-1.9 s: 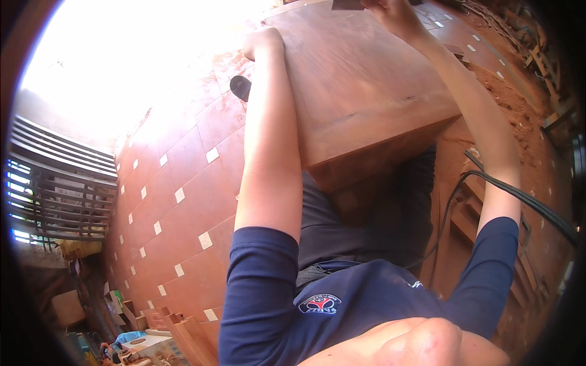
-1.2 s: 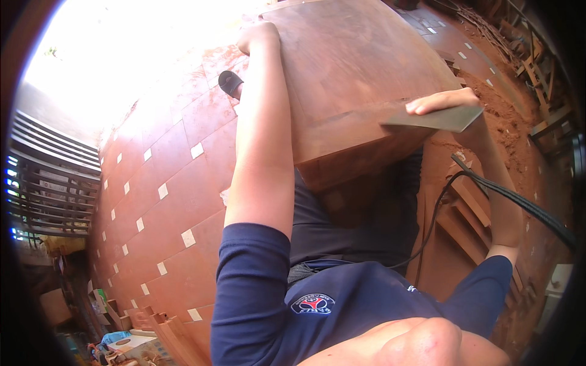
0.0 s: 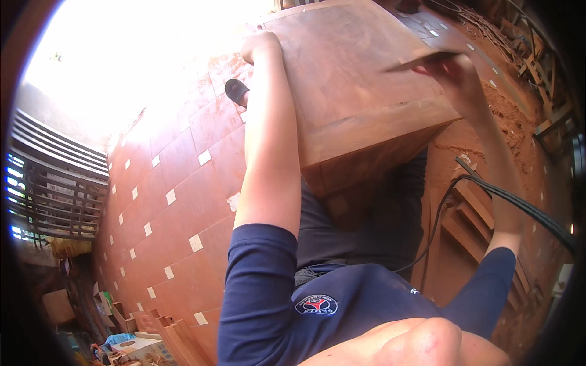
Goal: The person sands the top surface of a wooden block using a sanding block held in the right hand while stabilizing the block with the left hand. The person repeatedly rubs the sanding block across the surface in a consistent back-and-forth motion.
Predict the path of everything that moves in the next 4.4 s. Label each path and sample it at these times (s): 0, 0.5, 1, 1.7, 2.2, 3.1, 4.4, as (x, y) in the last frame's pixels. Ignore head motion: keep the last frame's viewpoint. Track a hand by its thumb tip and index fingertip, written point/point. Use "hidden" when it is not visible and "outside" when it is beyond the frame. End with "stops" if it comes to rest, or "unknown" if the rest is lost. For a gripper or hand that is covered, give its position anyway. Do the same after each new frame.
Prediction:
flat dark metal scraper card: (424, 61) (352, 40) (434, 75) (391, 85) (365, 7) (433, 73) (351, 24)
left hand: (267, 35)/(264, 42) (259, 29)/(254, 43) (262, 29)/(257, 38) (264, 27)/(254, 35) (266, 27)/(255, 36) (267, 23)/(260, 42) (271, 24)/(262, 42)
right hand: (422, 62)/(414, 61) (357, 40)/(345, 35) (429, 76)/(418, 69) (398, 78)/(380, 69) (375, 14)/(372, 12) (415, 73)/(404, 66) (360, 26)/(352, 22)

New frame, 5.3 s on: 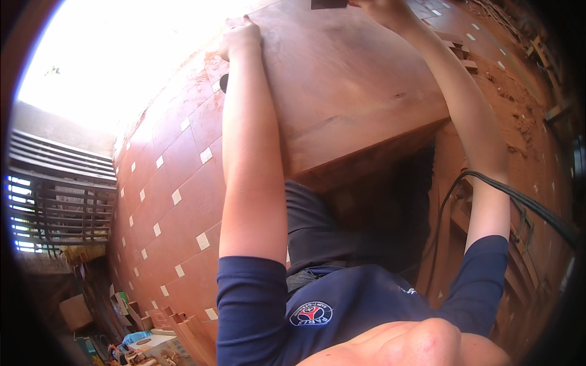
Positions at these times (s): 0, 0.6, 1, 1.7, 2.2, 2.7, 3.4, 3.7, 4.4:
flat dark metal scraper card: (330, 4) (364, 63) (327, 8) (463, 51) (316, 5) (453, 82) (383, 85) (482, 69) (337, 47)
left hand: (236, 17)/(230, 35) (238, 18)/(232, 32) (242, 14)/(231, 25) (239, 16)/(226, 26) (238, 15)/(223, 23) (237, 16)/(221, 25) (239, 13)/(222, 23) (240, 14)/(223, 24) (241, 18)/(224, 27)
right hand: outside (372, 59)/(361, 60) outside (436, 46)/(422, 42) (333, 4)/outside (433, 71)/(422, 69) (390, 77)/(368, 67) (450, 64)/(439, 58) (360, 39)/(333, 34)

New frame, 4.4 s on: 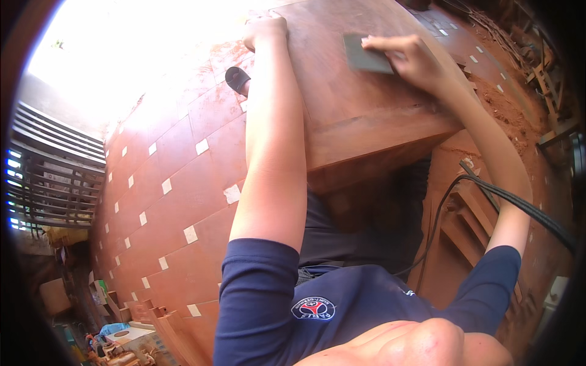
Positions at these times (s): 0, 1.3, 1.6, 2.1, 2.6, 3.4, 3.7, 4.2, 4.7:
flat dark metal scraper card: (368, 55) (381, 51) (367, 9) (367, 65) (358, 42) (344, 11) (359, 21) (433, 90) (372, 31)
left hand: (277, 9)/(257, 16) (436, 298)/(433, 307) (448, 287)/(447, 313) (444, 270)/(448, 309) (255, 160)/(315, 137) outside (364, 23)/(365, 14) (418, 94)/(425, 87) (375, 39)/(385, 27)
right hand: (390, 53)/(367, 43) (398, 53)/(387, 50) outside (389, 63)/(382, 55) (391, 9)/(386, 6) (399, 2)/outside (371, 25)/(361, 18) (515, 131)/(495, 117) (408, 165)/(415, 161)

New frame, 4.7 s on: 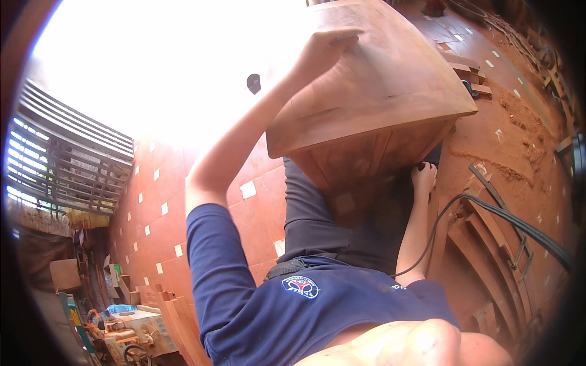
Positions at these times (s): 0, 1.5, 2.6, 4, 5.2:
flat dark metal scraper card: (348, 36) hidden (358, 46) (371, 93) (356, 17)
left hand: (351, 42)/(360, 30) (359, 22)/(370, 15) (356, 50)/(372, 43) (379, 98)/(393, 85) (365, 23)/(370, 15)

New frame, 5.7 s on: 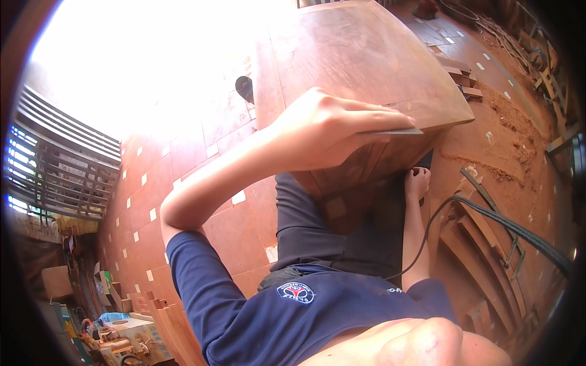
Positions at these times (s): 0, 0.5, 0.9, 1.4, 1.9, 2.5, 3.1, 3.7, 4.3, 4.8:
flat dark metal scraper card: (392, 133) (356, 20) (367, 77) (360, 20) (364, 93) (356, 34) (381, 162) (357, 53) (358, 71) (367, 68)
left hand: (385, 132)/(405, 120) (359, 27)/(367, 15) (369, 84)/(385, 71) (362, 28)/(369, 17) (366, 99)/(383, 86) (356, 38)/(366, 30) (347, 157)/(381, 141) (351, 60)/(369, 53) (355, 73)/(372, 66) (366, 74)/(375, 65)

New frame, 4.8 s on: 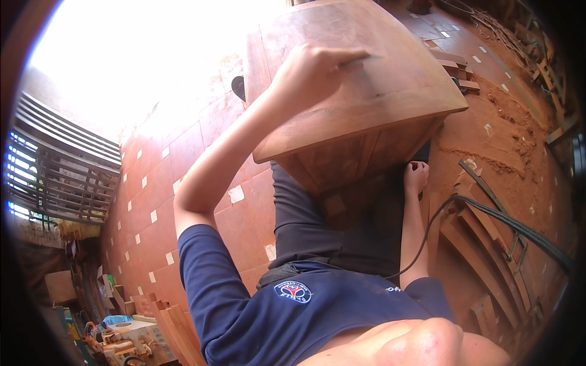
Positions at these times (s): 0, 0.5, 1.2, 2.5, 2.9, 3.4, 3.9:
flat dark metal scraper card: (355, 60) (329, 16) (348, 75) (368, 69) (345, 48) (365, 114) (348, 36)
left hand: (354, 66)/(363, 57) (294, 7)/outside (347, 81)/(355, 66) (362, 72)/(367, 62) (345, 54)/(355, 42) (359, 126)/(377, 107) (352, 44)/(359, 32)

